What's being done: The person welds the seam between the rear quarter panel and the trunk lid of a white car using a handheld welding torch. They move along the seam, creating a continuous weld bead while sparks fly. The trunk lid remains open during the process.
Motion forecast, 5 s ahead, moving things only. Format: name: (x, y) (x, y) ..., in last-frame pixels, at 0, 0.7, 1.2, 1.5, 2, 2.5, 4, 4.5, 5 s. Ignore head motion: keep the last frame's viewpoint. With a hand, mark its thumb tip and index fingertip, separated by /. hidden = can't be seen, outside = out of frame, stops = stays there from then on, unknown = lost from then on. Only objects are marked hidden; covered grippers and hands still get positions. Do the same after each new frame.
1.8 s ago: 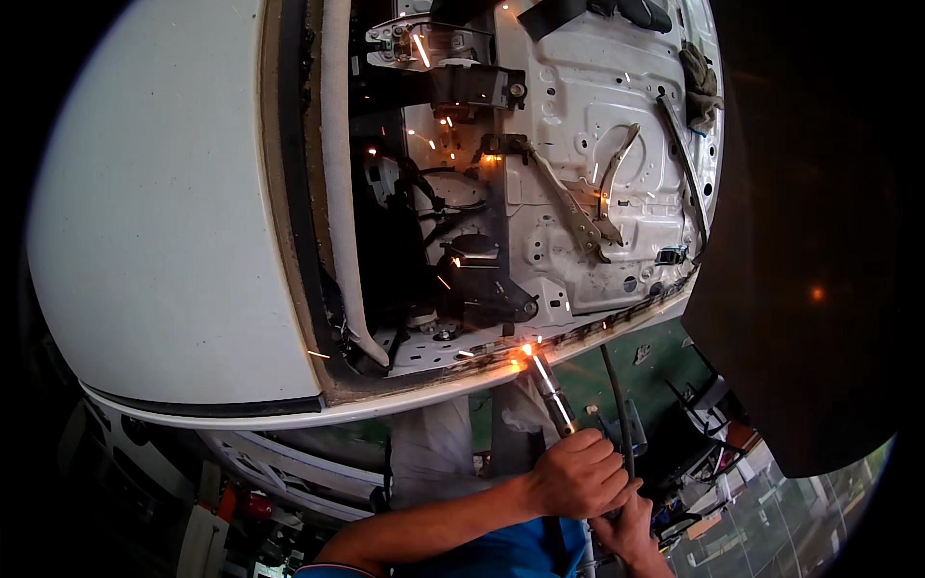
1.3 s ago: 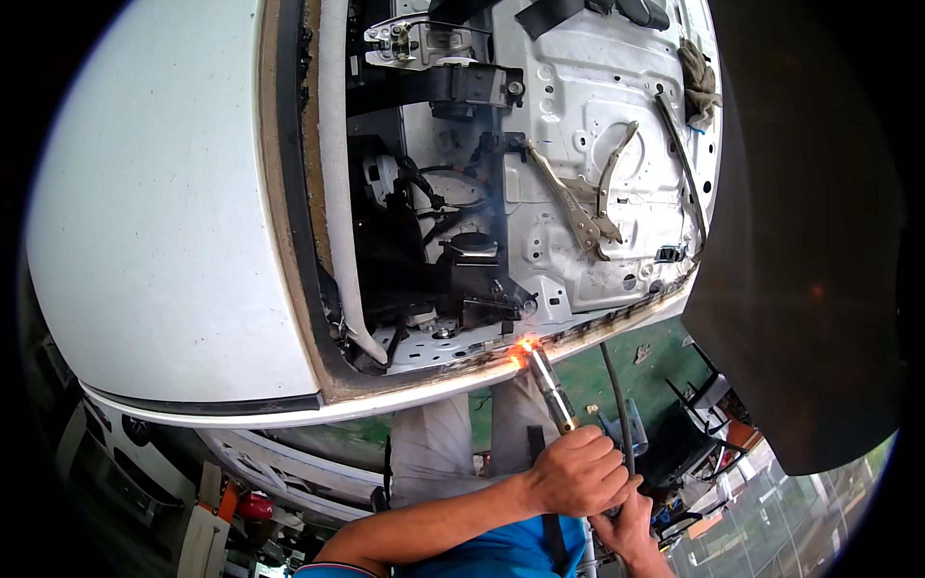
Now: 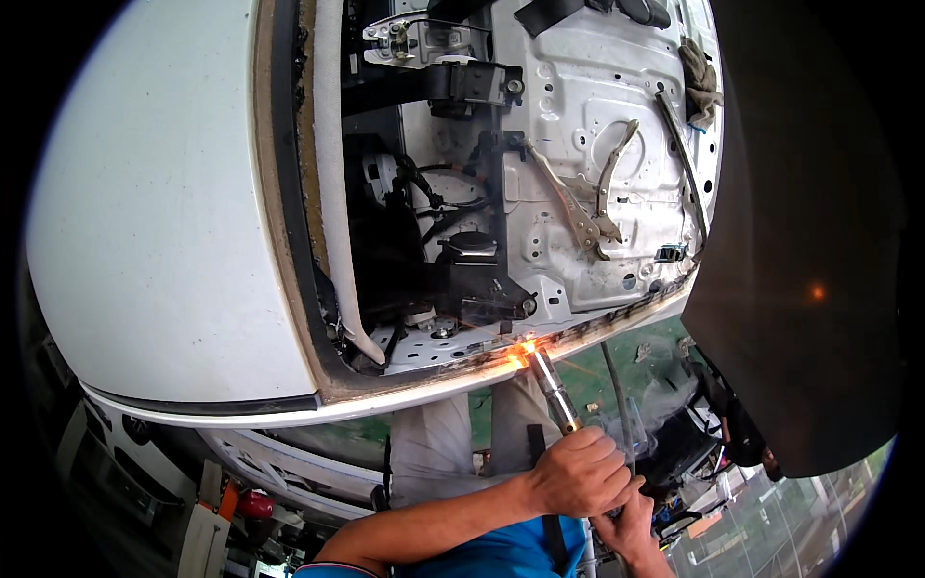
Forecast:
welding torch with metal nozzle: (565, 416) (564, 417) (580, 427) (588, 417) (585, 422) (593, 432) (591, 413) (592, 404) (597, 403)
left hand: (633, 479)/(605, 481) (634, 475)/(604, 480) (653, 480)/(624, 486) (668, 469)/(637, 478) (666, 492)/(628, 503) (667, 524)/(626, 528) (673, 491)/(633, 502) (681, 473)/(644, 485) (680, 474)/(640, 488)
right hand: (587, 510)/(614, 484) (588, 510)/(616, 486) (610, 523)/(638, 490) (630, 517)/(659, 475) (622, 546)/(647, 505) (596, 569)/(627, 534) (623, 548)/(643, 522) (634, 543)/(655, 508) (643, 541)/(680, 481)

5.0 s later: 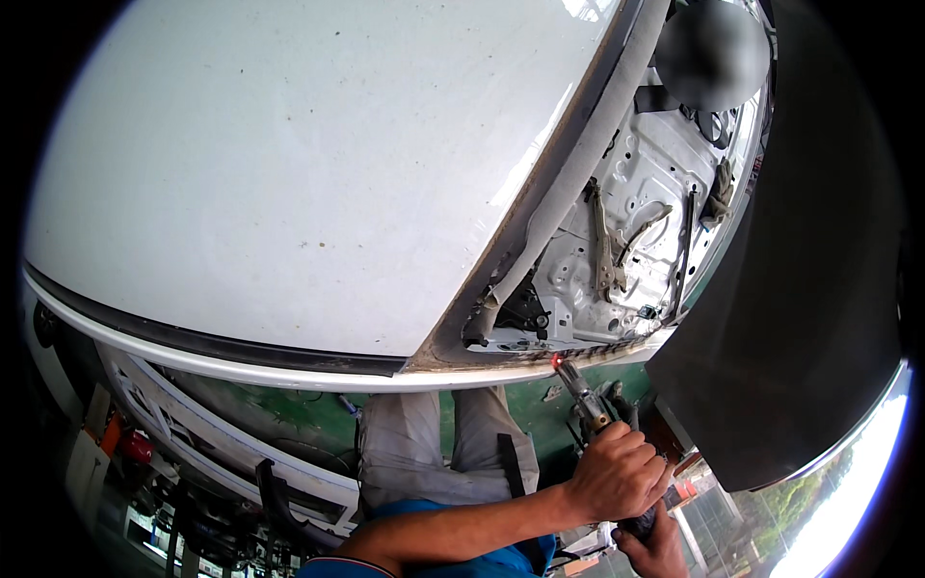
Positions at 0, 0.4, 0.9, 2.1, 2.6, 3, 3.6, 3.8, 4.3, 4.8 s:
right hand: (617, 533)/(645, 486) (614, 534)/(644, 490) (613, 534)/(629, 510) (601, 534)/(617, 509) (605, 533)/(622, 507) (609, 531)/(631, 491) (611, 531)/(647, 480) (612, 530)/(640, 485) (622, 530)/(640, 502) (633, 527)/(647, 498)

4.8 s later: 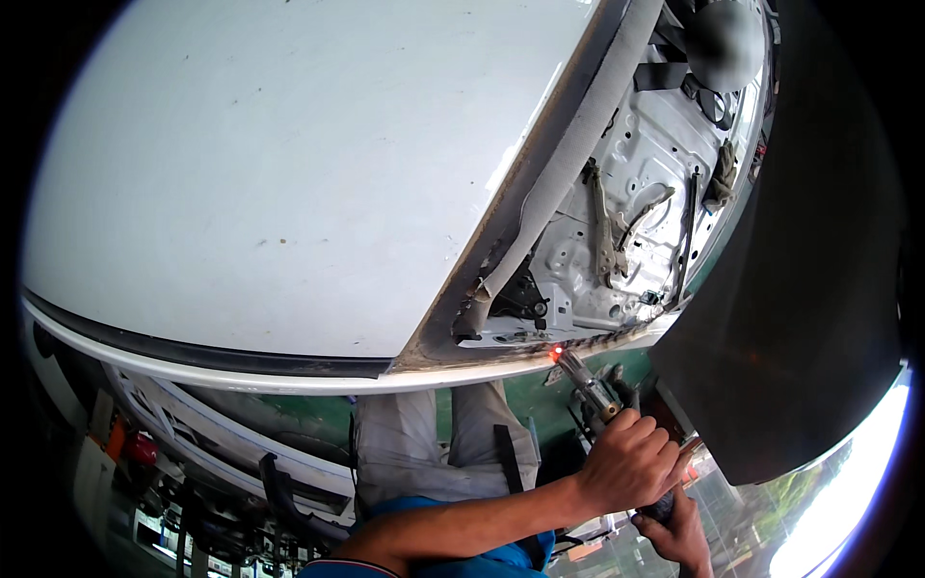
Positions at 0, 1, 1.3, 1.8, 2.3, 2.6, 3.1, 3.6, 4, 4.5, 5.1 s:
welding torch with metal nozzle: (606, 405) (617, 400) (618, 400) (617, 399) (615, 398) (617, 397) (621, 400) (618, 398) (623, 393) stops
left hand: (685, 454)/(655, 463) (704, 436)/(673, 451) (704, 436)/(674, 451) (702, 437)/(672, 451) (707, 429)/(676, 447) (708, 427)/(678, 444) (710, 438)/(682, 448) (708, 430)/(680, 443) (719, 422)/(685, 438) stops
right hand: (636, 523)/(651, 493) (661, 518)/(671, 481) (660, 516)/(672, 480) (659, 516)/(672, 482) (665, 512)/(677, 474) (665, 511)/(677, 470) (670, 516)/(680, 474) (671, 510)/(683, 472) (685, 504)/(692, 469) stops

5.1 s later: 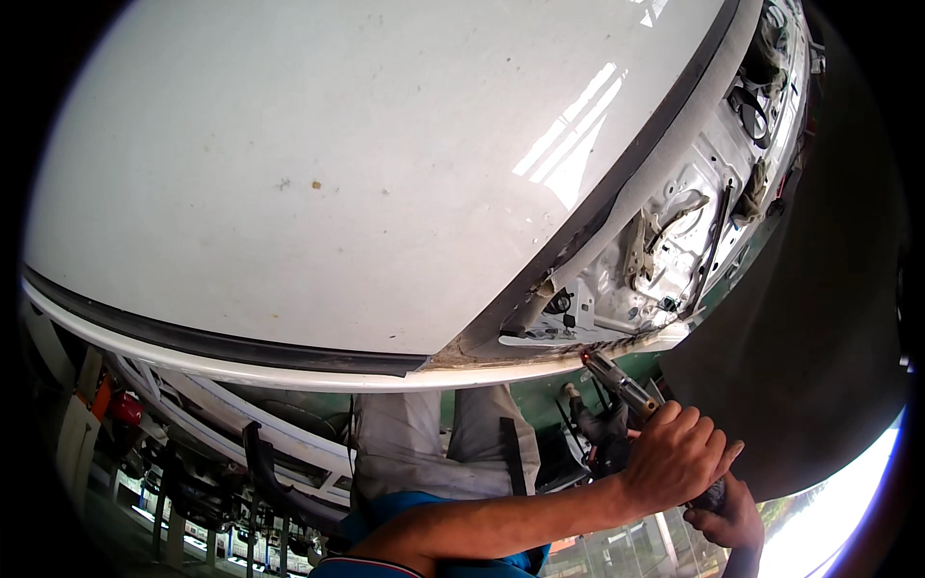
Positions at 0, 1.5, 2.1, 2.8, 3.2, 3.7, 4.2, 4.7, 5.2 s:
welding torch with metal nozzle: (645, 405) (641, 411) (638, 408) (644, 409) (647, 411) (637, 416) (635, 417) (628, 421) (633, 431)
left hand: (737, 442)/(702, 455) (728, 456)/(701, 463) (726, 451)/(699, 459) (731, 447)/(703, 457) (732, 461)/(702, 467) (722, 457)/(694, 468) (719, 460)/(690, 468) (703, 478)/(676, 478) (701, 500)/(673, 501)
right hand: (687, 521)/(698, 484) (679, 531)/(692, 493) (677, 527)/(692, 487) (683, 525)/(696, 486) (678, 534)/(699, 486) (673, 530)/(689, 490) (669, 531)/(683, 493) (650, 533)/(666, 504) (627, 546)/(651, 514)

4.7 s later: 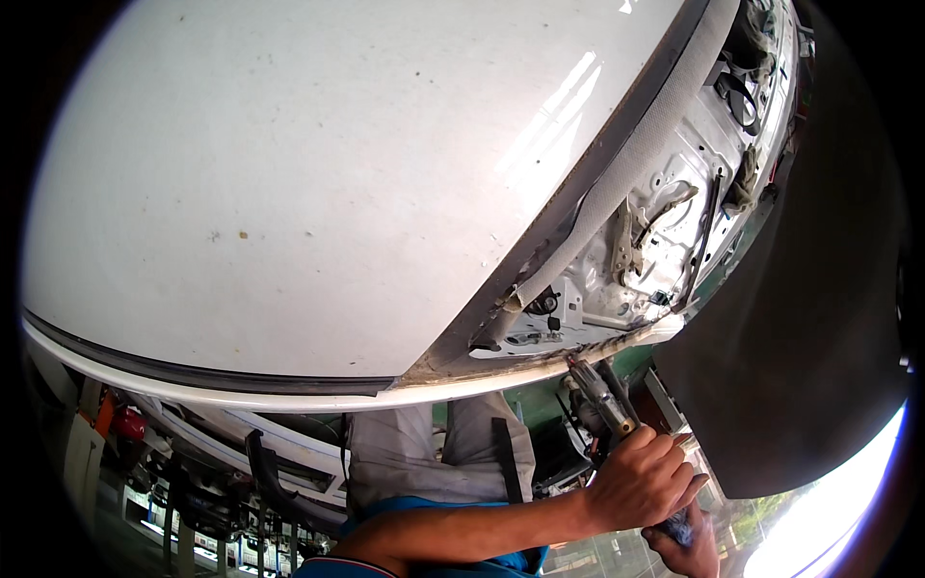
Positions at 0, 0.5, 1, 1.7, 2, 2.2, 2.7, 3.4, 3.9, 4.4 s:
welding torch with metal nozzle: (620, 420) (626, 431) (637, 429) (611, 426) (595, 432) (590, 435) (592, 441) (588, 440) (594, 443) (597, 441)
left hand: (697, 478)/(670, 478) (696, 501)/(667, 502) (695, 506)/(672, 508) (689, 492)/(656, 496) (671, 500)/(638, 504) (664, 505)/(630, 508) (658, 516)/(628, 515) (650, 516)/(617, 515) (654, 519)/(621, 516) (654, 525)/(622, 520)
right hand: (648, 532)/(663, 502) (625, 545)/(648, 512) (608, 553)/(666, 500) (619, 547)/(647, 510) (601, 554)/(626, 523) (592, 555)/(622, 527) (582, 562)/(633, 516) (575, 562)/(625, 517) (577, 567)/(622, 526) (578, 574)/(629, 529)

